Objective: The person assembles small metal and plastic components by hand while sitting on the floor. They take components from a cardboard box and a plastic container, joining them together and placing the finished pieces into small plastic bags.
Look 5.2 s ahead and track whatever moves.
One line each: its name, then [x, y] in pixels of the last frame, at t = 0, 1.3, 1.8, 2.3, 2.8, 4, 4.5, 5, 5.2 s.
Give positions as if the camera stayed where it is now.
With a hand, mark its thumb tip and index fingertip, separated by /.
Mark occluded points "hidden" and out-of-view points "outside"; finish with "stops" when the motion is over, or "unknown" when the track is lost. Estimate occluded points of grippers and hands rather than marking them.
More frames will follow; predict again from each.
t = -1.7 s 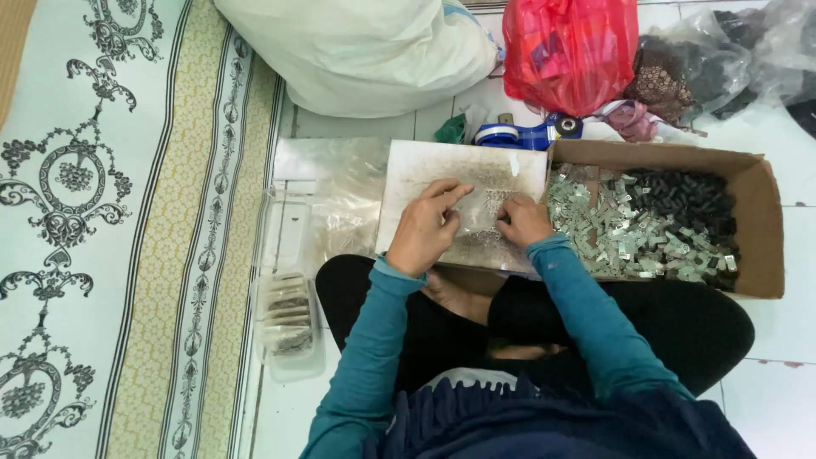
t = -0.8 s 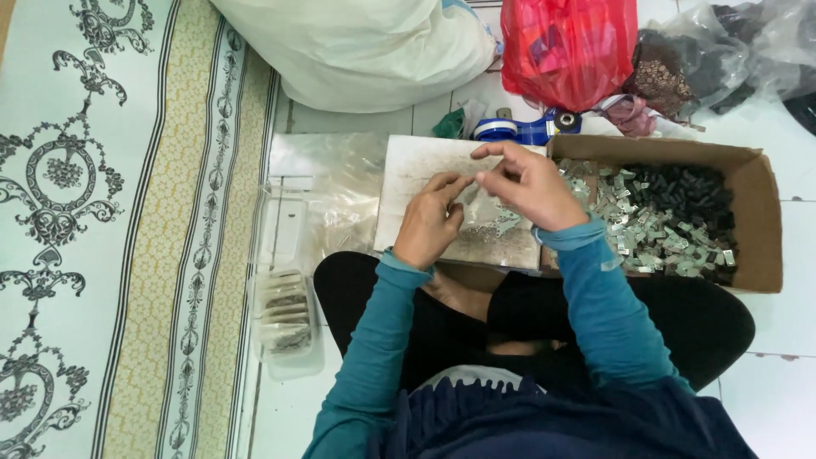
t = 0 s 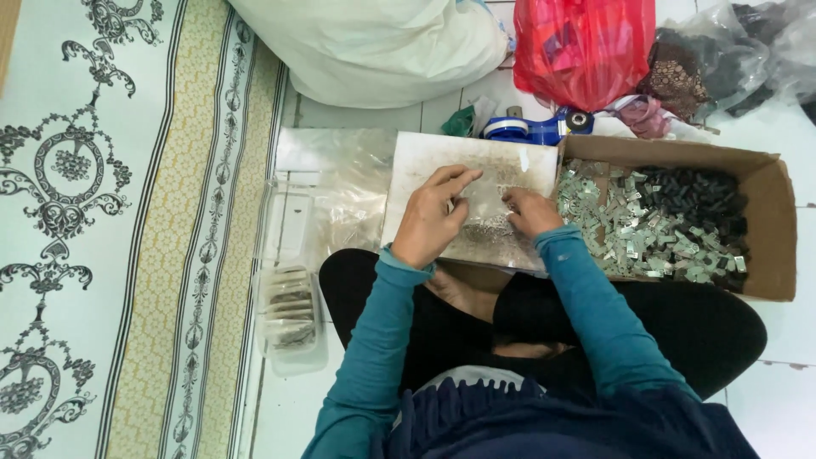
small clear plastic bag: [482, 201] [480, 192] [473, 190] [498, 188] [466, 193] [479, 207] [471, 193] [478, 184] [479, 162]
stack of small metal plates: [511, 214] [516, 170] hidden hidden hidden hidden hidden hidden hidden
stack of small metal plates: hidden [514, 244] [514, 232] [516, 186] hidden hidden hidden hidden hidden
stack of small metal plates: hidden [481, 223] [481, 223] [481, 223] [488, 206] [517, 215] hidden hidden hidden
left hand: [460, 201]/[477, 169] [451, 193]/[469, 164] [453, 187]/[471, 157] [470, 188]/[490, 159] [446, 186]/[463, 158] [458, 187]/[477, 161] [456, 170]/[474, 139] [466, 151]/[448, 112] [461, 201]/[433, 150]
right hand: [508, 215]/[506, 199] [511, 169]/[510, 155] [509, 232]/[506, 223] [520, 169]/[517, 159] [496, 187]/[490, 176] [536, 203]/[532, 181] [519, 190]/[507, 149] [494, 196]/[486, 193] [499, 173]/[490, 170]

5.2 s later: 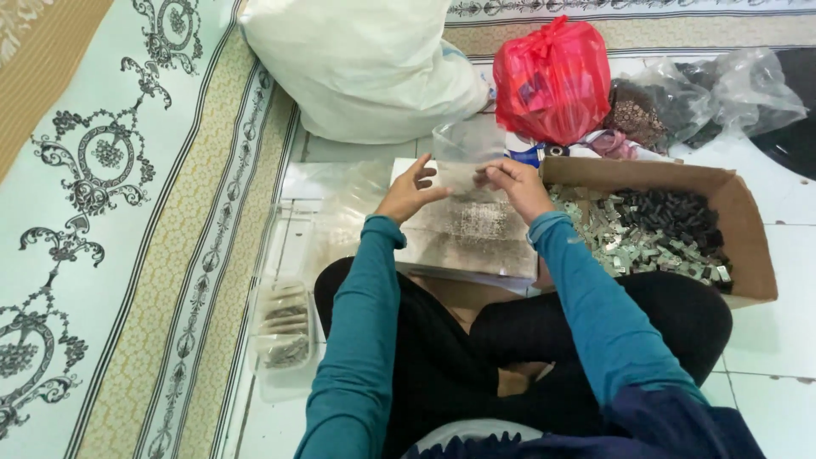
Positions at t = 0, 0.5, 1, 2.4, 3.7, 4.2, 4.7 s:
small clear plastic bag: [467, 159] [477, 228] [470, 223] [468, 201] stops
left hand: [452, 191]/[427, 155] [446, 241]/[460, 202] [452, 229]/[467, 218] [447, 221]/[450, 202] [454, 213]/[454, 208] [465, 230]/[468, 219] [461, 225]/[463, 222]
right hand: [485, 168]/[477, 167] [491, 237]/[482, 224] [480, 231]/[473, 216] [484, 213]/[485, 210] [484, 214]/[485, 206] [485, 217]/[479, 213] [478, 222]/[482, 221]

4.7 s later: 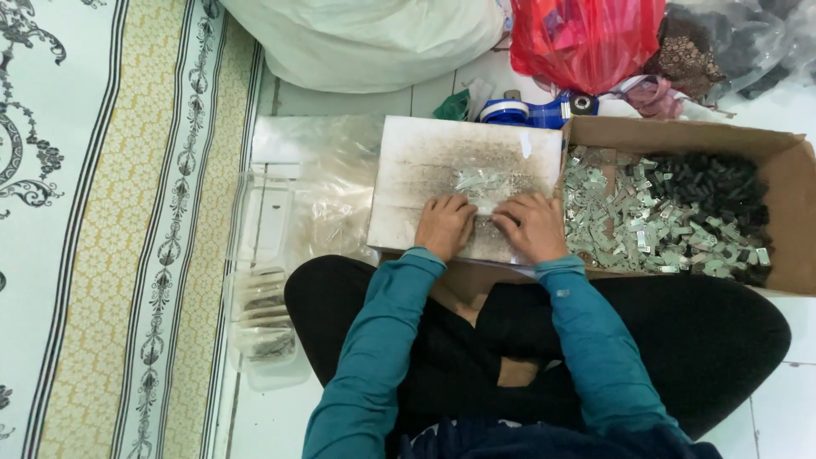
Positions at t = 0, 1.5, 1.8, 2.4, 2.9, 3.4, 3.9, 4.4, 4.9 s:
left hand: [472, 216]/[474, 211] [463, 193]/[475, 193] [461, 194]/[473, 195] [465, 196]/[474, 199] stops
right hand: [493, 216]/[497, 213] [504, 190]/[503, 186] [550, 135]/[548, 129] [553, 112]/[555, 103] [549, 110]/[552, 108] [573, 103]/[579, 79] [573, 113]/[582, 94] [584, 102]/[596, 80] [551, 117]/[555, 71]

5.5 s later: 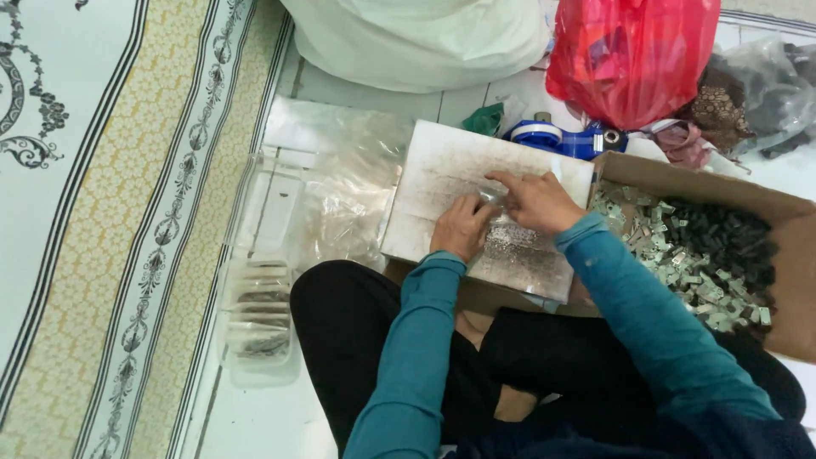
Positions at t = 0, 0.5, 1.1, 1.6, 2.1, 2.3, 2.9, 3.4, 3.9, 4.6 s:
small clear plastic bag: [493, 199] [491, 204] [494, 202] [385, 210] [227, 292] [251, 289] [259, 281] [266, 273] stops
green and pale blue cloth: [492, 119] [492, 119] [492, 119] [492, 119] [492, 119] [492, 119] [492, 119] [492, 119] [497, 117] [526, 93]
left hand: [488, 218]/[492, 214] [486, 224]/[486, 220] [487, 218]/[481, 214] [387, 211]/[373, 195] [228, 293]/[224, 286] [243, 294]/[237, 288] [276, 248]/[273, 239] [517, 220]/[524, 208] [522, 141]/[507, 133] [538, 90]/[533, 97]
right hand: [515, 212]/[491, 174] [500, 213]/[490, 160] [494, 219]/[503, 207] [385, 214]/[387, 211] [247, 286]/[247, 282] [272, 286]/[271, 280] [252, 253]/[239, 249] [528, 197]/[524, 189] [537, 198]/[536, 190] [538, 202]/[534, 199]

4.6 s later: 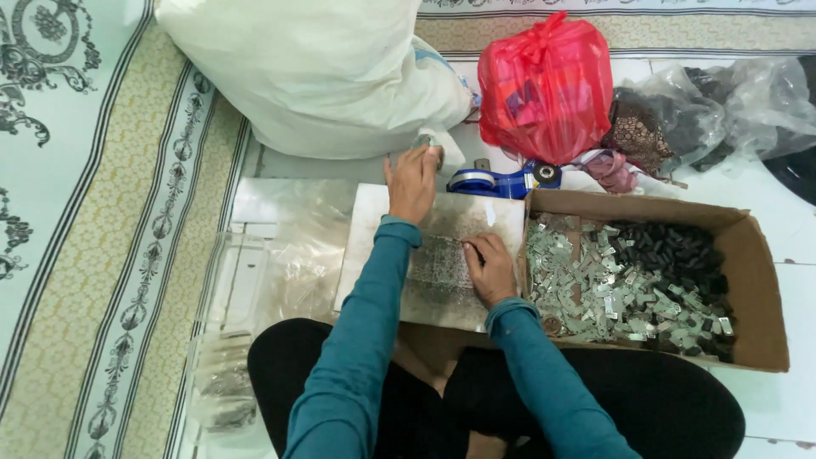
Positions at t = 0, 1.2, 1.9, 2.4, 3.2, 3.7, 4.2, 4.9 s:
green and pale blue cloth: [437, 149] [452, 270] [468, 272] [473, 285] [469, 264] [431, 210] [388, 115] [426, 165]
left hand: [432, 149]/[439, 153] [445, 278]/[482, 267] [440, 285]/[465, 259] [407, 267]/[443, 240] [457, 279]/[449, 268] [416, 205]/[415, 198] [380, 119]/[371, 106] [554, 285]/[557, 261]
right hand: [466, 243]/[463, 241] [457, 275]/[451, 245] [461, 298]/[463, 260] [471, 298]/[478, 264] [475, 295]/[467, 261] [467, 275]/[450, 256] [473, 280]/[453, 275] [588, 229]/[586, 219]

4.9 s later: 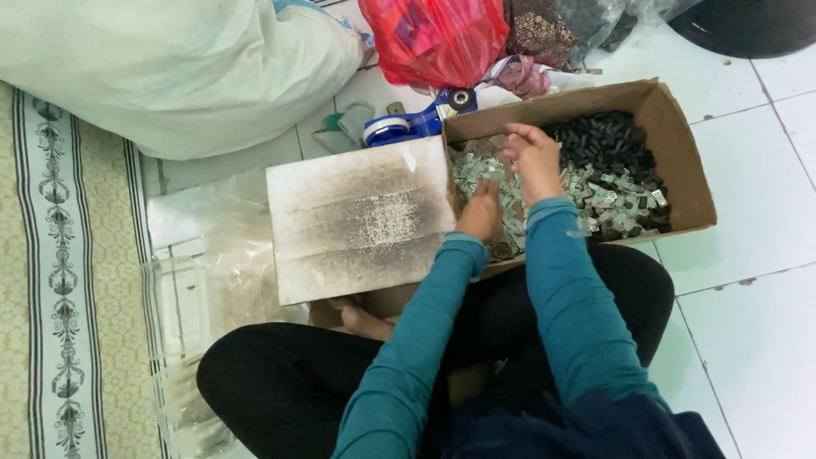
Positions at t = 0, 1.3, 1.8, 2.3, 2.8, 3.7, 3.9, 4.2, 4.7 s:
small silver metal clip: hidden hidden [493, 180] [494, 179] [426, 184] [386, 177] stops
left hand: [501, 204]/[499, 180] [492, 213]/[490, 211] [485, 183]/[486, 171] [478, 187]/[482, 171] [417, 203]/[414, 192] [478, 209]/[478, 210] [482, 218]/[474, 216] stops
right hand: [512, 137]/[509, 127] [504, 204]/[504, 205] [497, 175]/[499, 169] [499, 172]/[499, 169] [425, 188]/[423, 178] [486, 176]/[488, 157] [472, 177]/[475, 154] [472, 179]/[474, 165] [452, 179]/[464, 156]

